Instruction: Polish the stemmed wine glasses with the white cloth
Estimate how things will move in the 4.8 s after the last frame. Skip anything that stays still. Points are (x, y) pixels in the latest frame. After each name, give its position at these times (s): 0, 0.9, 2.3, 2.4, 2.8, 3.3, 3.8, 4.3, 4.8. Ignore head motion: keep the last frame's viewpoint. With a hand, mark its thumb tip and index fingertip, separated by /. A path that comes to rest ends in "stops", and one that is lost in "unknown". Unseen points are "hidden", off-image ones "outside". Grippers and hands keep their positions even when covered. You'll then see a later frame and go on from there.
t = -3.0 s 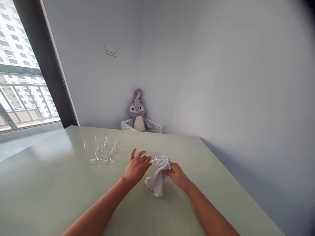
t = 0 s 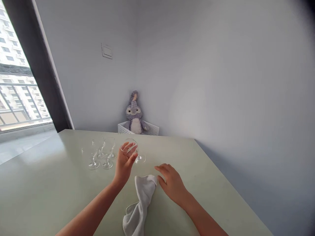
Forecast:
white cloth: (140, 205) (140, 205) (151, 159) (150, 152) (156, 157) (159, 163) (164, 166) (165, 165) (167, 163)
clear stemmed wine glass: (132, 151) (187, 151) (187, 149) stops
clear stemmed wine glass: (107, 156) (107, 156) (142, 148) (143, 148) (153, 145) (153, 156) (156, 160) (157, 159) (160, 156)
left hand: (137, 153)/(131, 144) (105, 170)/(101, 167) (143, 151)/(144, 142) (142, 153)/(145, 143) (143, 152)/(151, 144) (152, 163)/(151, 158) (155, 164)/(153, 163) (154, 161)/(153, 162) (155, 160)/(154, 160)
right hand: (157, 181)/(151, 171) (182, 155)/(182, 156) (153, 157)/(151, 153) (148, 161)/(146, 159) (160, 148)/(157, 153) (157, 164)/(156, 166) (163, 170)/(166, 171) (164, 169)/(165, 171) (166, 167)/(168, 169)

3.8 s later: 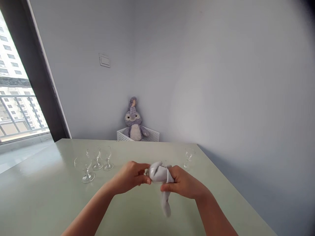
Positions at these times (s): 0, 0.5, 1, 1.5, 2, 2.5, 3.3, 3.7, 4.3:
white cloth: (163, 180) (163, 178) (166, 176) (169, 179) (170, 171) (156, 157) (150, 169) (149, 171) (151, 210)
clear stemmed wine glass: (154, 172) (155, 171) (158, 168) (160, 170) (157, 169) (150, 167) (153, 154) (144, 151) (164, 168)
left hand: (152, 178)/(152, 176) (152, 174)/(151, 174) (152, 172)/(152, 172) (154, 176)/(151, 177) (153, 172)/(149, 181) (145, 171)/(143, 179) (149, 162)/(150, 154) (145, 157)/(150, 154) (165, 177)/(167, 171)
right hand: (162, 186)/(165, 187) (162, 185)/(164, 185) (164, 181)/(167, 183) (168, 186)/(174, 188) (178, 172)/(180, 178) (155, 171)/(148, 161) (152, 169)/(144, 172) (148, 186)/(139, 176) (159, 179)/(156, 176)

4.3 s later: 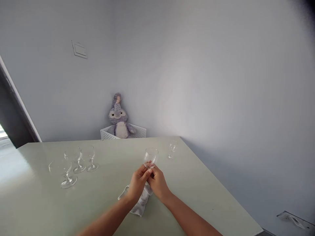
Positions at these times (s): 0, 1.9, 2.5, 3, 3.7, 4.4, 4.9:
white cloth: (139, 201) (138, 193) (131, 168) (136, 178) (148, 199) (141, 184) (145, 172)
clear stemmed wine glass: (150, 161) (163, 151) stops
clear stemmed wine glass: (91, 159) (86, 162) (123, 157) (131, 161) (146, 185) (137, 191) (141, 174)
left hand: (151, 169)/(153, 164) (98, 160)/(86, 159) (126, 160)/(124, 148) (128, 166)/(135, 156) (142, 194)/(142, 186) (136, 196)/(133, 200) (135, 183)/(136, 170)
right hand: (146, 172)/(143, 170) (139, 186)/(141, 193) (137, 160)/(134, 153) (140, 160)/(138, 169) (150, 195)/(147, 201) (142, 203)/(132, 191) (153, 164)/(147, 165)

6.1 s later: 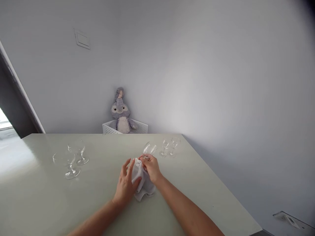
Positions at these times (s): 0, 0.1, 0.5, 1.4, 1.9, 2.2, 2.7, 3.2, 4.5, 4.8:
white cloth: (142, 180) (146, 175) (150, 186) (145, 197) (146, 201) (145, 210) (141, 190) (155, 215) (150, 214) (143, 191)
clear stemmed wine glass: (148, 153) (152, 148) (156, 147) (155, 150) stops
clear stemmed wine glass: (67, 163) (67, 163) (67, 163) (67, 163) (67, 163) (66, 165) (125, 173) (126, 166) (146, 193) (141, 175)
left hand: (137, 176)/(135, 160) (141, 182)/(141, 164) (150, 199)/(149, 194) (139, 186)/(146, 181) (73, 169)/(60, 171) (74, 160)/(58, 161) (128, 183)/(125, 167) (128, 172)/(125, 160) (146, 206)/(151, 180) (138, 182)/(142, 168)
right hand: (141, 157)/(141, 156) (145, 153)/(144, 154) (151, 150)/(151, 149) (145, 195)/(144, 187) (156, 182)/(155, 179) (156, 185)/(154, 183) (144, 184)/(138, 173) (160, 182)/(159, 187) (151, 213)/(146, 205) (144, 178)/(144, 179)

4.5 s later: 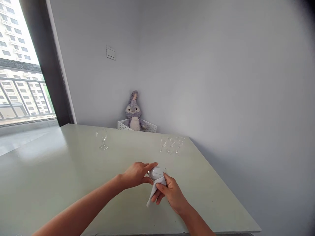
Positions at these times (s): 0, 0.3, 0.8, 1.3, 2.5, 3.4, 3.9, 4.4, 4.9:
white cloth: (156, 184) (151, 171) (149, 171) (151, 170) (145, 169) (144, 175) (145, 173) (150, 162) (141, 166)
clear stemmed wine glass: (154, 173) (149, 162) (148, 162) (147, 166) (142, 164) (143, 162) (143, 161) (140, 159) (139, 162)
left hand: (153, 181)/(158, 164) (148, 165)/(151, 155) (143, 162)/(149, 155) (147, 171)/(149, 162) (141, 157)/(143, 162) (142, 158)/(144, 157) (140, 156)/(143, 155) (137, 152)/(138, 155) (140, 156)/(139, 160)
right hand: (157, 181)/(154, 179) (152, 161)/(152, 163) (152, 160)/(150, 162) (153, 171)/(149, 170) (144, 172)/(142, 169) (149, 163)/(146, 166) (151, 162)/(148, 165) (152, 168)/(146, 160) (146, 175)/(141, 162)

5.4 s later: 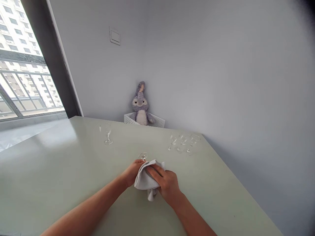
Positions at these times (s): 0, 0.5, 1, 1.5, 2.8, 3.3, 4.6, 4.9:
white cloth: (148, 178) (162, 171) (160, 170) (164, 169) (151, 195) (157, 187) (160, 183) (161, 180)
clear stemmed wine glass: (147, 167) (149, 162) (155, 168) (155, 164) (167, 164) (188, 150) (178, 149) (178, 149)
left hand: (150, 163)/(149, 168) (147, 158)/(150, 160) (151, 170)/(154, 164) (148, 165)/(152, 161) (155, 174)/(157, 159) (149, 181)/(159, 178) (156, 181)/(160, 181) (156, 181)/(161, 177)
right hand: (157, 178)/(147, 167) (160, 163)/(156, 162) (167, 172)/(159, 166) (164, 161)/(163, 164) (155, 169)/(154, 161) (181, 153)/(179, 154) (172, 154)/(172, 152) (174, 156)/(174, 153)

